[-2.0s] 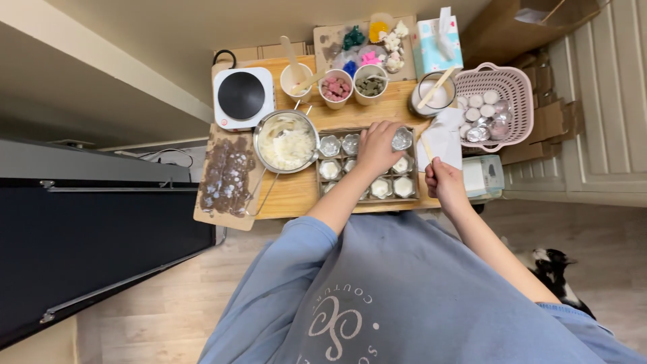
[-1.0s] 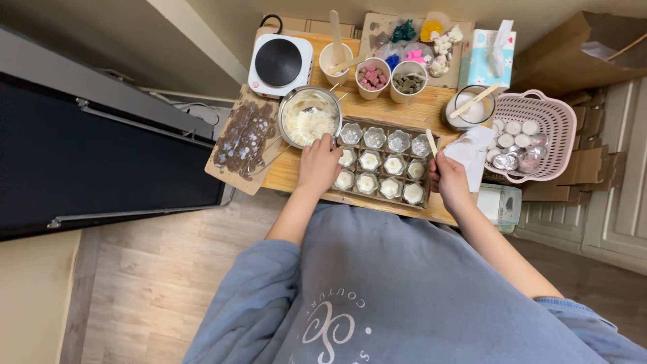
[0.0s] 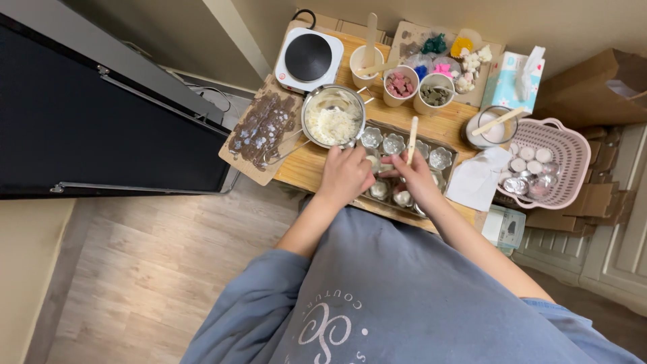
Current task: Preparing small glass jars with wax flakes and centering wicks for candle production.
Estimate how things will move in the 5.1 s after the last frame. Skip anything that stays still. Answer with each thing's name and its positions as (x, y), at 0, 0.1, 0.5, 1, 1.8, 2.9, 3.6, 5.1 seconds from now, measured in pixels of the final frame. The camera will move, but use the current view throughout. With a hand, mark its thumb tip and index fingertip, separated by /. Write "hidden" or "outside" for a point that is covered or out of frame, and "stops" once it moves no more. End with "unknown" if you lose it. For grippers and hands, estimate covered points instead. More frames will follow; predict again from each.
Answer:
wooden craft stick: (411, 141) (405, 139) (394, 126) (380, 133) (357, 146) (360, 141) (359, 149) (365, 143)
small glass jar with white wax: (371, 164) (368, 164) (356, 153) (344, 141) (348, 143) (349, 132) stops
left hand: (369, 175)/(364, 172) (368, 173)/(364, 170) (358, 160)/(349, 143) (353, 154)/(346, 125) (349, 148)/(351, 126) (358, 146)/(350, 114) (351, 147)/(357, 127) (354, 143)/(360, 117)
right hand: (396, 156)/(399, 158) (385, 157)/(396, 157) (374, 144)/(383, 143) (382, 138)/(383, 155) (361, 147)/(368, 159) (365, 147)/(370, 153) (367, 152)/(366, 166) (369, 147)/(377, 155)

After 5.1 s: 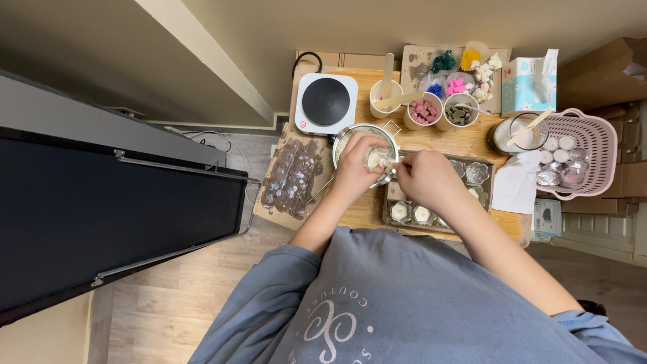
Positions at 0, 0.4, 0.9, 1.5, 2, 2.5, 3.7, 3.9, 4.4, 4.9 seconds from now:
wooden craft stick: (392, 164) (389, 169) (380, 172) (382, 167) (384, 160) (380, 154) (383, 163) (381, 165) (376, 167) (372, 165)
small glass jar with white wax: (378, 160) (376, 160) (375, 162) (374, 160) (371, 160) (367, 152) (374, 160) stops
left hand: (381, 165)/(383, 141) (379, 167)/(377, 144) (382, 170)/(378, 147) (382, 166)/(374, 146) (378, 168)/(374, 148) (372, 164)/(366, 135) (367, 169)/(375, 150) (370, 168)/(374, 151) (377, 166)/(372, 145) (371, 165)/(371, 145)
right hand: (398, 167)/(406, 173) (399, 172)/(397, 183) (389, 173)/(386, 185) (383, 170)/(391, 176) (386, 161)/(388, 174) (383, 161)/(386, 160) (388, 165)/(392, 170) (384, 166)/(387, 174) (378, 165)/(380, 178) (371, 168)/(379, 176)

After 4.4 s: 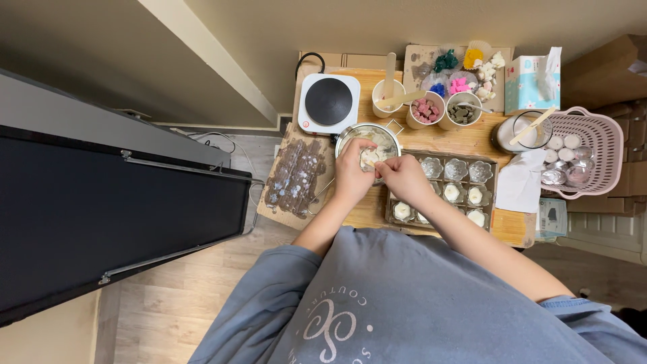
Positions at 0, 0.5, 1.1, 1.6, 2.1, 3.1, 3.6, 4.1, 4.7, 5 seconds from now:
wooden craft stick: (376, 167) (372, 165) (384, 155) (386, 153) (382, 162) (386, 149) (388, 144) (381, 149) (381, 154) (385, 154)
small glass jar with white wax: (371, 159) (370, 157) (375, 152) (368, 150) (374, 158) (377, 147) (373, 147) (373, 150) (378, 160) (383, 165)
left hand: (377, 166)/(371, 145) (371, 164)/(371, 145) (381, 162)/(378, 137) (377, 159)/(372, 130) (376, 163)/(377, 143) (385, 152)/(381, 132) (385, 159)/(373, 134) (387, 163)/(378, 141) (384, 175)/(382, 150) (387, 182)/(387, 154)
right hand: (378, 165)/(380, 178) (371, 168)/(379, 175) (387, 160)/(395, 163) (393, 158)/(403, 163) (386, 164)/(391, 167) (386, 153)/(397, 160) (400, 157)/(397, 147) (397, 165)/(400, 158) (397, 168)/(392, 160) (397, 163)/(400, 160)

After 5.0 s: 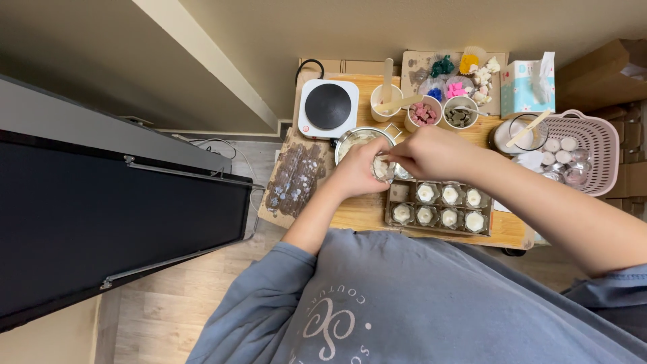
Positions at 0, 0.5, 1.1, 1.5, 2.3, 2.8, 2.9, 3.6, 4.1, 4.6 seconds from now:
wooden craft stick: (385, 156) (395, 147) (379, 154) (382, 149) (389, 147) (388, 151) (391, 152) (394, 138) (385, 150) (379, 146)
small glass jar with white wax: (383, 167) (381, 157) (375, 151) (376, 155) (385, 150) (386, 160) (383, 158) (373, 147) stops
left hand: (388, 183)/(387, 156) (391, 168)/(382, 144) (389, 154)/(376, 134) (392, 159)/(382, 139) (398, 149)/(383, 130) (388, 166)/(384, 142) (391, 164)/(383, 140) (394, 156)/(374, 128) (391, 159)/(384, 136) (391, 150)/(381, 130)
right hand: (397, 165)/(400, 162) (406, 153)/(410, 151) (398, 176)/(400, 169) (398, 169)/(394, 165) (407, 168)/(410, 166) (397, 158)/(406, 162) (396, 153)/(395, 154) (409, 151)/(412, 146) (397, 167)/(407, 163) (400, 169)/(401, 160)

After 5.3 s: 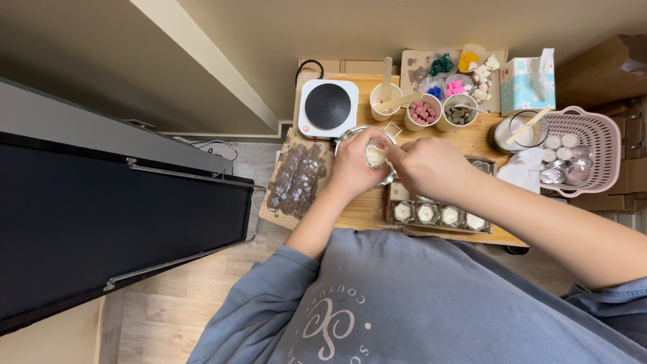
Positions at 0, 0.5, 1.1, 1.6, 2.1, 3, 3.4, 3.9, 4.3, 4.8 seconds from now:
wooden craft stick: (381, 151) (390, 151) (390, 145) (385, 148) (407, 142) (401, 145) (392, 143) (388, 151) stops
small glass jar with white wax: (376, 155) (383, 158) (381, 148) (379, 152) (391, 150) (392, 158) (389, 150) (385, 152) (382, 146) (385, 145)
left hand: (389, 161)/(383, 139) (396, 169)/(392, 137) (401, 156)/(390, 132) (399, 157)/(392, 137) (405, 158)/(399, 131) (402, 161)/(397, 136) (401, 151)/(391, 128) (397, 149)/(387, 130) (395, 146)/(382, 124) (395, 145)/(388, 126)
right hand: (402, 168)/(400, 158) (401, 154)/(409, 151) (408, 164)/(415, 158) (405, 173)/(397, 152) (427, 159)/(441, 161) (415, 152)/(416, 153) (415, 171)/(418, 165) (405, 174)/(412, 170) (406, 170)/(410, 165) (405, 174)/(407, 162)

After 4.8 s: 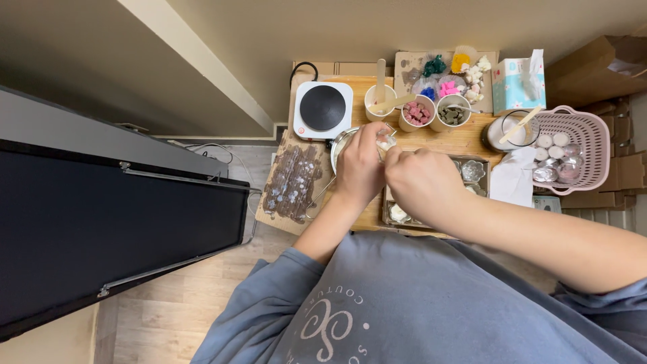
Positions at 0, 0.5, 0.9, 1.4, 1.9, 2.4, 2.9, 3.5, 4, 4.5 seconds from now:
wooden craft stick: (382, 151) (393, 152) (392, 139) (382, 154) (394, 160) (380, 145) (374, 155) (367, 164) (362, 171) (360, 173)
small glass jar with white wax: (383, 147) (388, 160) (380, 150) (358, 151) (360, 148) (360, 147) (362, 152) (358, 153) (358, 159) (356, 161)
left hand: (392, 146)/(386, 128) (398, 165)/(391, 140) (392, 159)/(380, 129) (354, 163)/(366, 136) (355, 161)/(362, 144) (371, 160)/(368, 131) (365, 165)/(362, 142) (362, 171)/(355, 154) (360, 178)/(356, 160) (355, 179)/(351, 164)
right hand: (403, 174)/(404, 163) (403, 153)/(408, 155) (405, 145)/(408, 145) (391, 157)/(395, 157) (401, 164)/(404, 164) (394, 153)/(396, 148) (381, 165)/(383, 165) (372, 169)/(375, 172) (373, 183)/(374, 178) (372, 187)/(369, 177)

